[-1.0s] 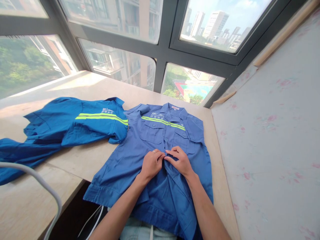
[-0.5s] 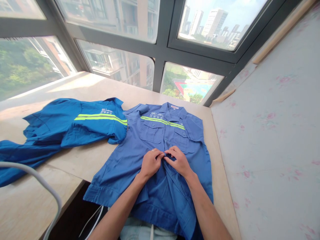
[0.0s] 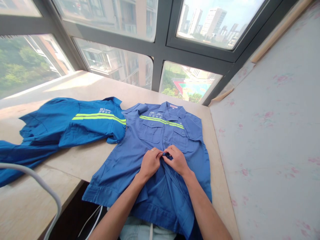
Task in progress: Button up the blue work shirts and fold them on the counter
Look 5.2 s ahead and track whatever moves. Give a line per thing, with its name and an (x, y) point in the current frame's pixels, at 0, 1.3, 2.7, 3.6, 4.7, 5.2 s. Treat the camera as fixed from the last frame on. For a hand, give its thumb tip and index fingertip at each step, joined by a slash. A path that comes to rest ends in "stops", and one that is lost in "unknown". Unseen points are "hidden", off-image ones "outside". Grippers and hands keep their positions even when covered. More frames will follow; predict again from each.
left hand: (160, 154)/(164, 156) (158, 151)/(158, 152) (162, 161)/(162, 164) (161, 157)/(163, 158) (168, 146)/(171, 144) (166, 144)/(170, 144)
right hand: (164, 155)/(163, 154) (166, 154)/(165, 154) (177, 150)/(175, 147) (170, 144)/(168, 143) (172, 144)/(171, 145) (173, 145)/(172, 147)

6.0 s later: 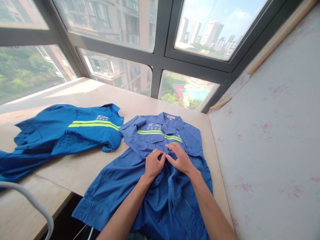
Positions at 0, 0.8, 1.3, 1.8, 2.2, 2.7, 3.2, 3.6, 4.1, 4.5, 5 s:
left hand: (164, 154)/(165, 156) (165, 154)/(167, 157) (165, 155)/(167, 157) (165, 155)/(167, 158) (163, 154)/(166, 155) (149, 149)/(150, 154) (161, 160)/(157, 167) (162, 161)/(157, 150) (151, 160)/(158, 155) (161, 156)/(160, 152) (161, 155)/(165, 152)
right hand: (168, 155)/(165, 147) (172, 153)/(166, 153) (172, 155)/(166, 154) (170, 154)/(167, 156) (171, 153)/(168, 156) (182, 154)/(183, 160) (167, 146)/(164, 143) (169, 146)/(168, 148) (171, 150)/(172, 153) (169, 154)/(170, 155) (171, 153)/(171, 155)

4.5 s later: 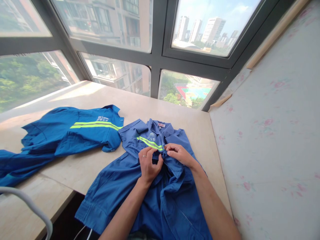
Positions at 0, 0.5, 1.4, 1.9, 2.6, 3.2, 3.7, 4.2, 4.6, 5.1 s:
left hand: (159, 155)/(158, 151) (160, 155)/(164, 151) (162, 155)/(163, 152) (161, 154)/(163, 153) (161, 154)/(161, 155) (159, 154)/(160, 157) (158, 154)/(159, 159) (158, 155)/(158, 160) (156, 154)/(155, 160) (155, 155)/(154, 160)
right hand: (167, 153)/(169, 154) (169, 153)/(170, 154) (166, 152)/(163, 151) (167, 152)/(163, 151) (166, 153)/(162, 152) (164, 155)/(161, 151) (164, 154)/(158, 151) (162, 154)/(158, 155) stops

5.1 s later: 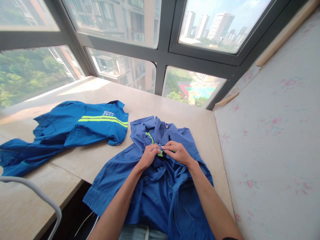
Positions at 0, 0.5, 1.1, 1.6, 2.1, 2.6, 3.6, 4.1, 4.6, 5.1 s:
periwinkle blue work shirt with reflective stripes: (161, 172) (161, 172) (161, 172) (161, 172) (162, 173) (162, 172) hidden (11, 128) (67, 142) (59, 134)
left hand: (159, 149)/(158, 155) (159, 150)/(160, 156) (160, 151)/(162, 156) (157, 151)/(158, 155) (150, 147)/(153, 153) (125, 141)/(128, 140) unknown
right hand: (164, 150)/(160, 149) (165, 150)/(161, 150) (166, 150)/(162, 150) (173, 146)/(171, 145) (195, 137)/(196, 135) (204, 133)/(205, 131) outside/(107, 4) (93, 135)/(100, 130) (135, 146)/(136, 145) (138, 149)/(140, 149)

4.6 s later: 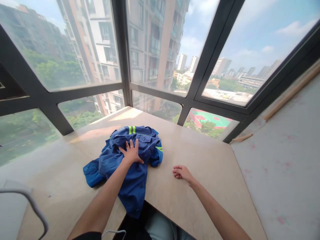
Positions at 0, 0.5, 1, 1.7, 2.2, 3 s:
periwinkle blue work shirt with reflective stripes: (130, 160) (127, 153) (124, 143) (126, 146) stops
left hand: (144, 162)/(137, 140) (133, 143)/(134, 138) (132, 133)/(130, 131) (190, 178)/(190, 176) (191, 196)/(194, 198) (189, 196)/(192, 198)
right hand: (174, 169)/(174, 168) (178, 173)/(177, 173) (178, 173)/(176, 174) (202, 185)/(198, 184) (228, 201)/(224, 200) (224, 197)/(219, 195)

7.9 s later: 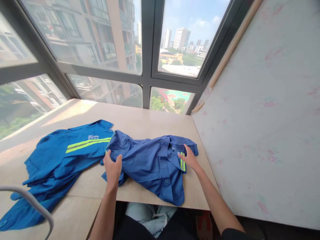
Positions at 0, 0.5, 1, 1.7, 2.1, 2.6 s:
periwinkle blue work shirt with reflective stripes: (153, 163) (153, 164) (159, 161) (162, 174) (160, 156) (156, 161)
left hand: (120, 154)/(112, 151) (151, 151)/(151, 146) (117, 181)/(121, 177) (146, 157)/(144, 154) (112, 114)/(114, 122) (147, 139)/(143, 134)
right hand: (179, 154)/(183, 144) (182, 158)/(179, 157) (205, 144)/(206, 145) (189, 153)/(188, 148) (217, 136)/(218, 132) (179, 147)/(179, 140)

